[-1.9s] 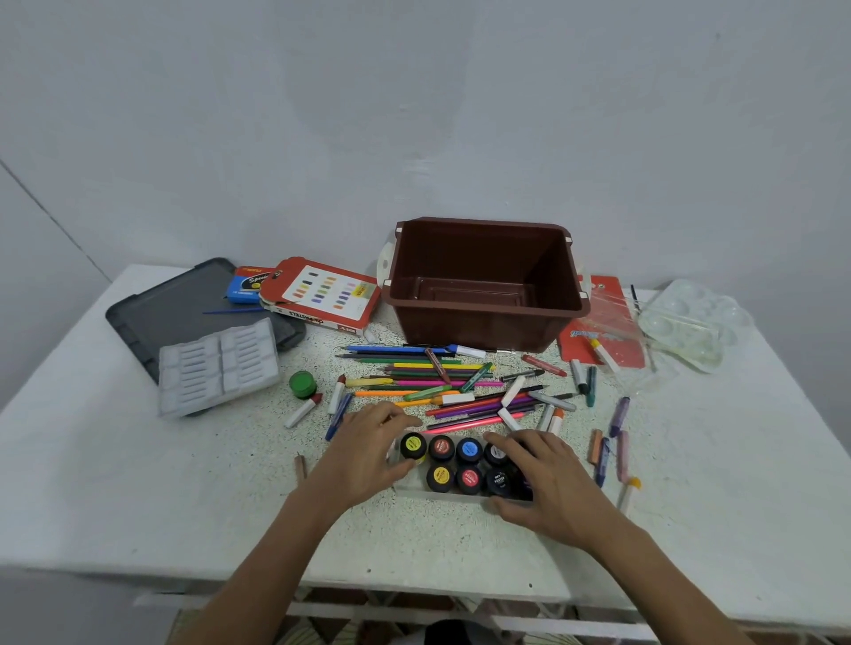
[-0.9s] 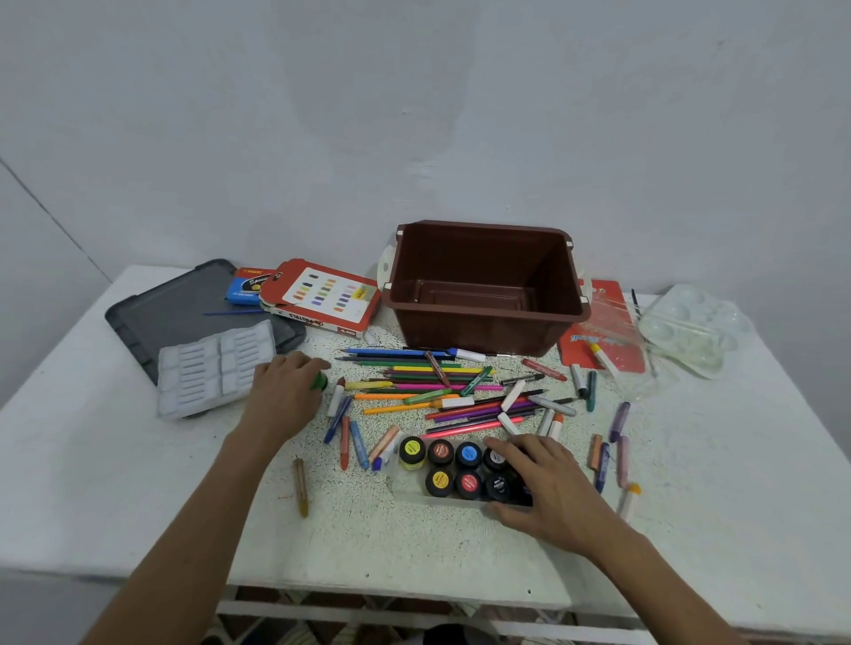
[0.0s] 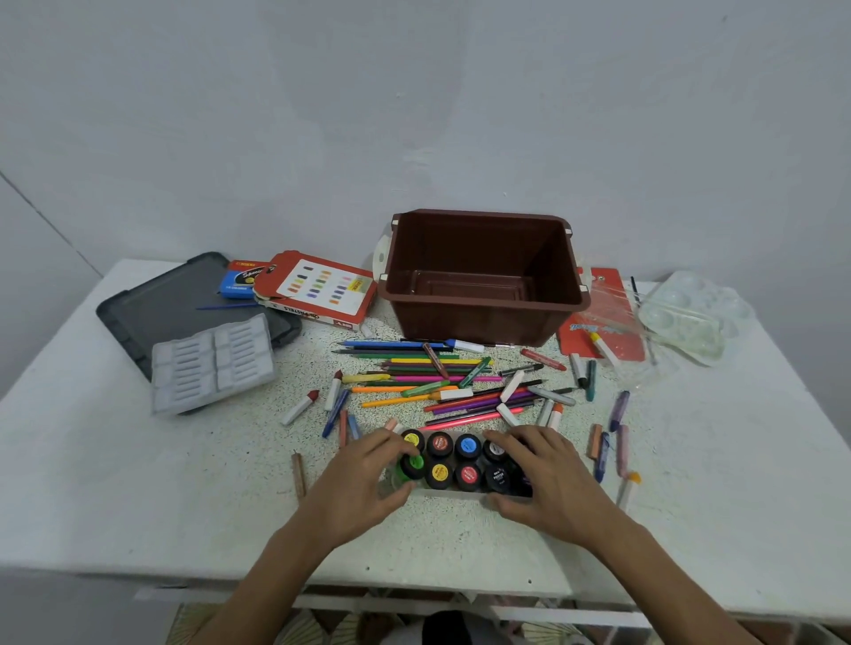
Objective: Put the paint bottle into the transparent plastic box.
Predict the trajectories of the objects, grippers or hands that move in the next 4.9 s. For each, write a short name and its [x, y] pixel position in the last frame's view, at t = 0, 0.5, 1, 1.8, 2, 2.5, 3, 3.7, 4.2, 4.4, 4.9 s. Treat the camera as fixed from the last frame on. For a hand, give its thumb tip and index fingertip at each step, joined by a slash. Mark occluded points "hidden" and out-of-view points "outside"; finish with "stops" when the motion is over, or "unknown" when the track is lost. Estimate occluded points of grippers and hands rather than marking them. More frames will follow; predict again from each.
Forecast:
left hand: [413, 487]/[418, 459] [410, 488]/[411, 465] [423, 485]/[421, 430] [411, 452]/[424, 434] [413, 445]/[428, 426] [414, 443]/[429, 425] [417, 450]/[427, 432] [446, 485]/[431, 430] [447, 484]/[439, 434] [448, 487]/[439, 435] [454, 482]/[449, 435]
right hand: [485, 498]/[486, 434] [485, 497]/[487, 434] [449, 502]/[446, 449] [444, 466]/[437, 443] [442, 454]/[434, 443] [439, 452]/[438, 446] [446, 451]/[440, 449] [456, 483]/[462, 435] [469, 449]/[464, 441] [469, 452]/[468, 446] [469, 452]/[468, 448]

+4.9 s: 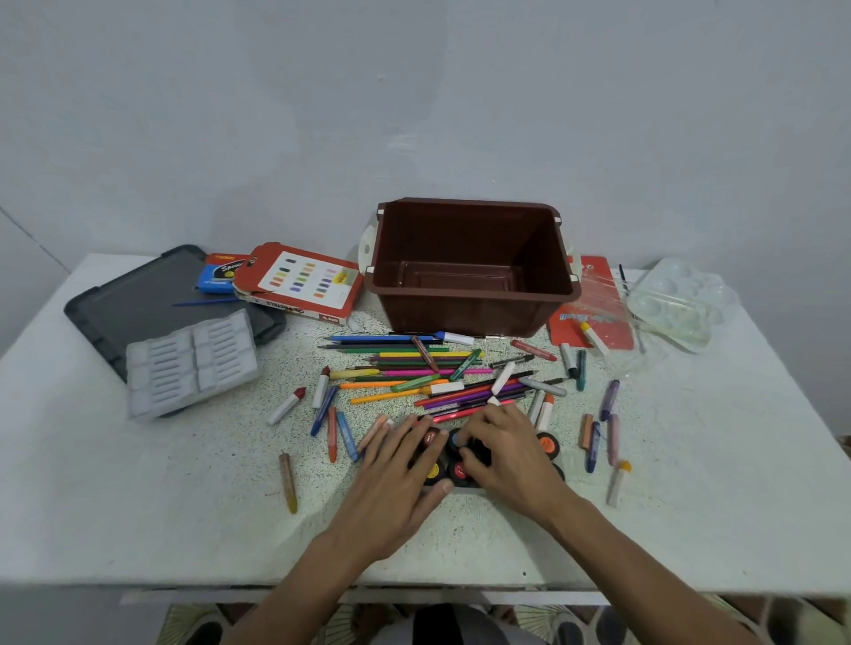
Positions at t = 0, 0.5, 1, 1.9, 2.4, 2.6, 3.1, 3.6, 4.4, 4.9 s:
left hand: [447, 478]/[441, 430] [453, 466]/[449, 426] [456, 460]/[453, 426] [446, 484]/[436, 423] [449, 503]/[463, 456] [451, 501]/[463, 457] [454, 502]/[463, 457] [469, 492]/[469, 439] [472, 490]/[471, 436] [483, 480]/[485, 431]
right hand: [462, 447]/[461, 442] [462, 446]/[460, 443] [464, 446]/[464, 442] [461, 505]/[460, 449] [493, 487]/[485, 463] [489, 480]/[486, 465] [493, 485]/[487, 471] [490, 447]/[483, 438] [488, 450]/[492, 444] [491, 448]/[494, 443]

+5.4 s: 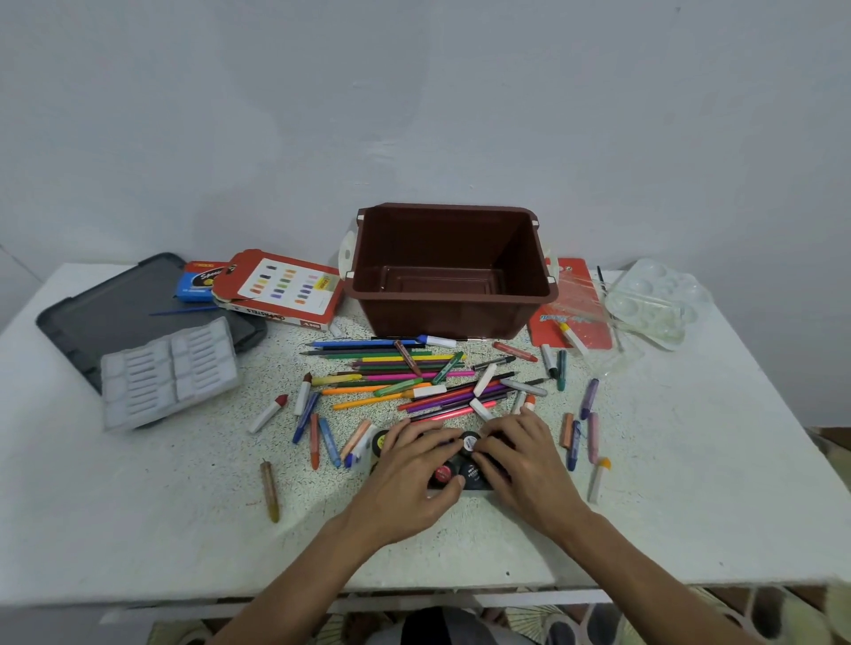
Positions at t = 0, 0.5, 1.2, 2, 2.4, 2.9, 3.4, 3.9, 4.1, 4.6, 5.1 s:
left hand: [465, 473]/[466, 433] [471, 505]/[471, 441] [470, 504]/[470, 441] [493, 504]/[492, 443] [496, 502]/[496, 440] [495, 503]/[496, 440] [490, 508]/[499, 445] [483, 509]/[493, 445] [484, 508]/[494, 445] [475, 508]/[475, 443] [452, 495]/[432, 433]
right hand: [477, 452]/[478, 445] [498, 452]/[493, 442] [502, 454]/[500, 444] [532, 454]/[526, 437] [525, 453]/[523, 445] [527, 454]/[522, 442] [538, 500]/[528, 468] [535, 493]/[520, 465] [533, 487]/[523, 461] [500, 499]/[509, 444] [466, 499]/[484, 438]

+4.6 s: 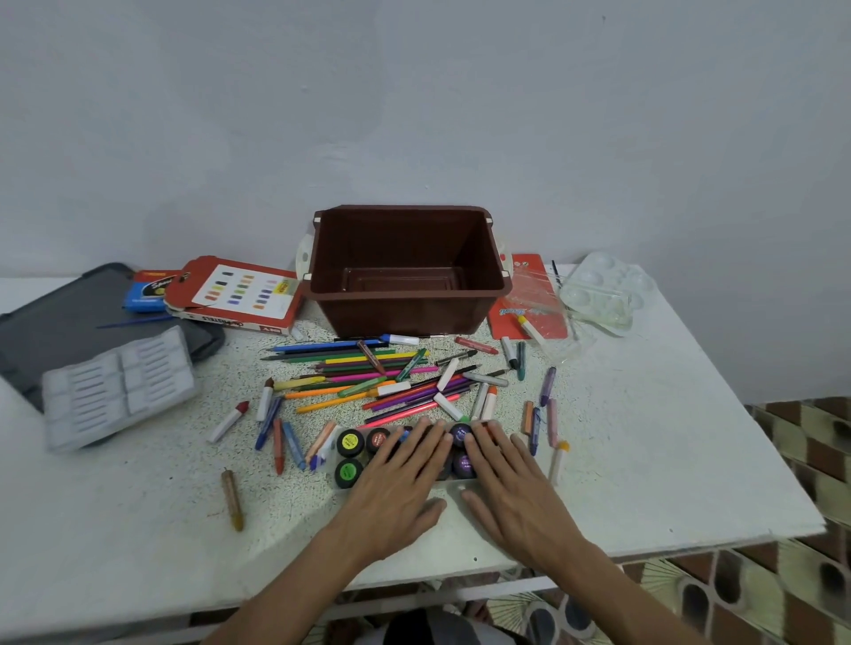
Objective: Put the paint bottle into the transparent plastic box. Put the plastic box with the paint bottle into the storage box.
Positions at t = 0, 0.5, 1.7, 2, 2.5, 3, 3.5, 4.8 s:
transparent plastic lid: [596, 307] [596, 307] [596, 307] [596, 307] [596, 307] [600, 302] [595, 295] [521, 367]
left hand: [441, 499]/[440, 436] [419, 489]/[398, 429] [410, 437]/[401, 385] [469, 386]/[462, 339] [580, 304]/[575, 295] [551, 268]/[527, 255] [550, 251]/[522, 253] [515, 353]/[496, 344]
right hand: [464, 487]/[472, 434] [432, 491]/[448, 430] [438, 410]/[444, 369] [515, 368]/[518, 336] [622, 309]/[617, 300] [632, 286]/[629, 289] [634, 279]/[627, 282] [594, 365]/[596, 352]

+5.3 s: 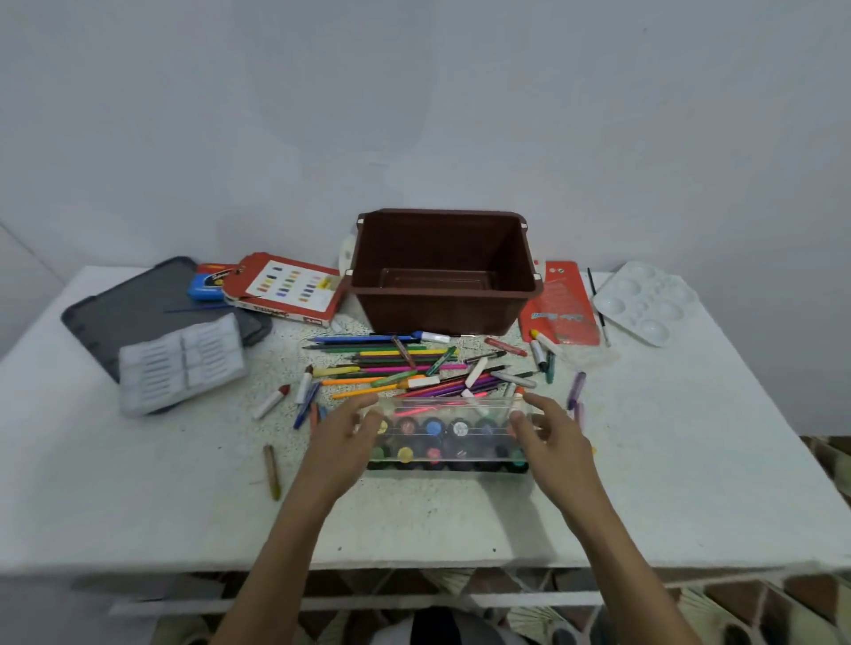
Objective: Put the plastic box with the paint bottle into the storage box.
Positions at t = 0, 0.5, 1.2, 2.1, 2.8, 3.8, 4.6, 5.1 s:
transparent plastic box of paint bottles: [447, 447] [447, 447] [447, 447] [447, 447] [447, 447] [447, 447] [446, 450] [446, 429]
transparent plastic lid: [447, 426] [445, 435] [447, 424] [446, 443] [446, 444] [446, 444] [446, 443] [445, 421]
left hand: [378, 406]/[383, 394] [363, 409]/[364, 393] [364, 427]/[369, 403] [380, 448]/[381, 428] [380, 454]/[383, 430] [380, 448]/[358, 435] [409, 479]/[413, 403] [403, 457]/[420, 379]
right hand: [514, 409]/[518, 391] [527, 415]/[531, 402] [526, 423]/[535, 437] [522, 454]/[525, 441] [523, 454]/[539, 429] [524, 457]/[530, 440] [491, 482]/[493, 416] [493, 457]/[474, 376]

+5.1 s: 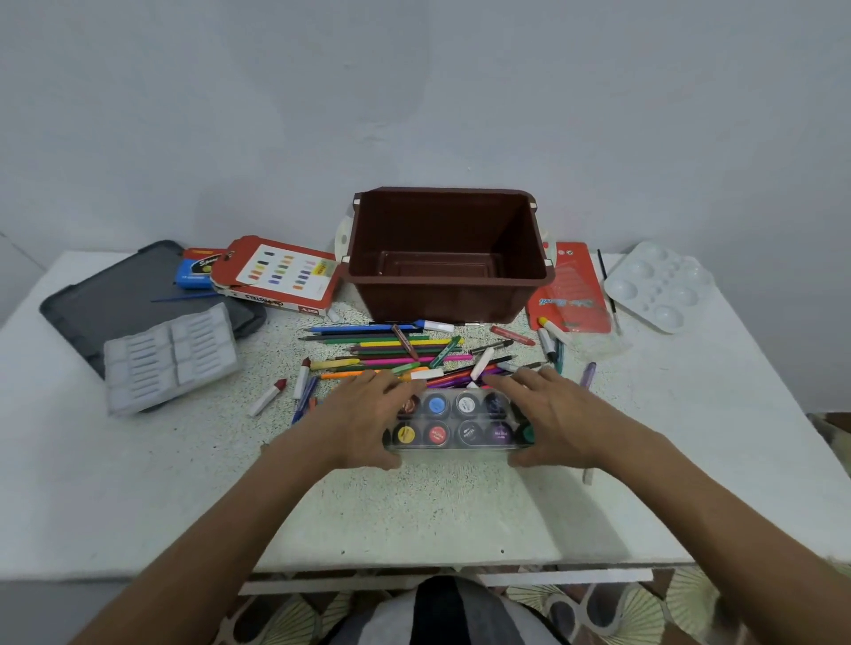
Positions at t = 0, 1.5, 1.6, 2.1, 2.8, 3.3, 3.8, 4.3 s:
transparent plastic box of paint bottles: [452, 423] [442, 284] [443, 285] [444, 290] [443, 284] stops
transparent plastic lid: [452, 418] [442, 283] [443, 284] [444, 288] [443, 281] stops
left hand: [408, 456]/[425, 373] [410, 292]/[426, 247] [414, 290]/[428, 250] [418, 263]/[420, 261] [417, 247]/[419, 247] [444, 233]/[456, 232] [569, 292]/[579, 291] [578, 309]/[562, 290]
right hand: [503, 456]/[482, 370] [478, 289]/[469, 247] [479, 290]/[469, 249] [488, 266]/[476, 255] [484, 244]/[495, 249] [534, 233]/[526, 234] [623, 291]/[611, 285] [627, 342]/[624, 327]

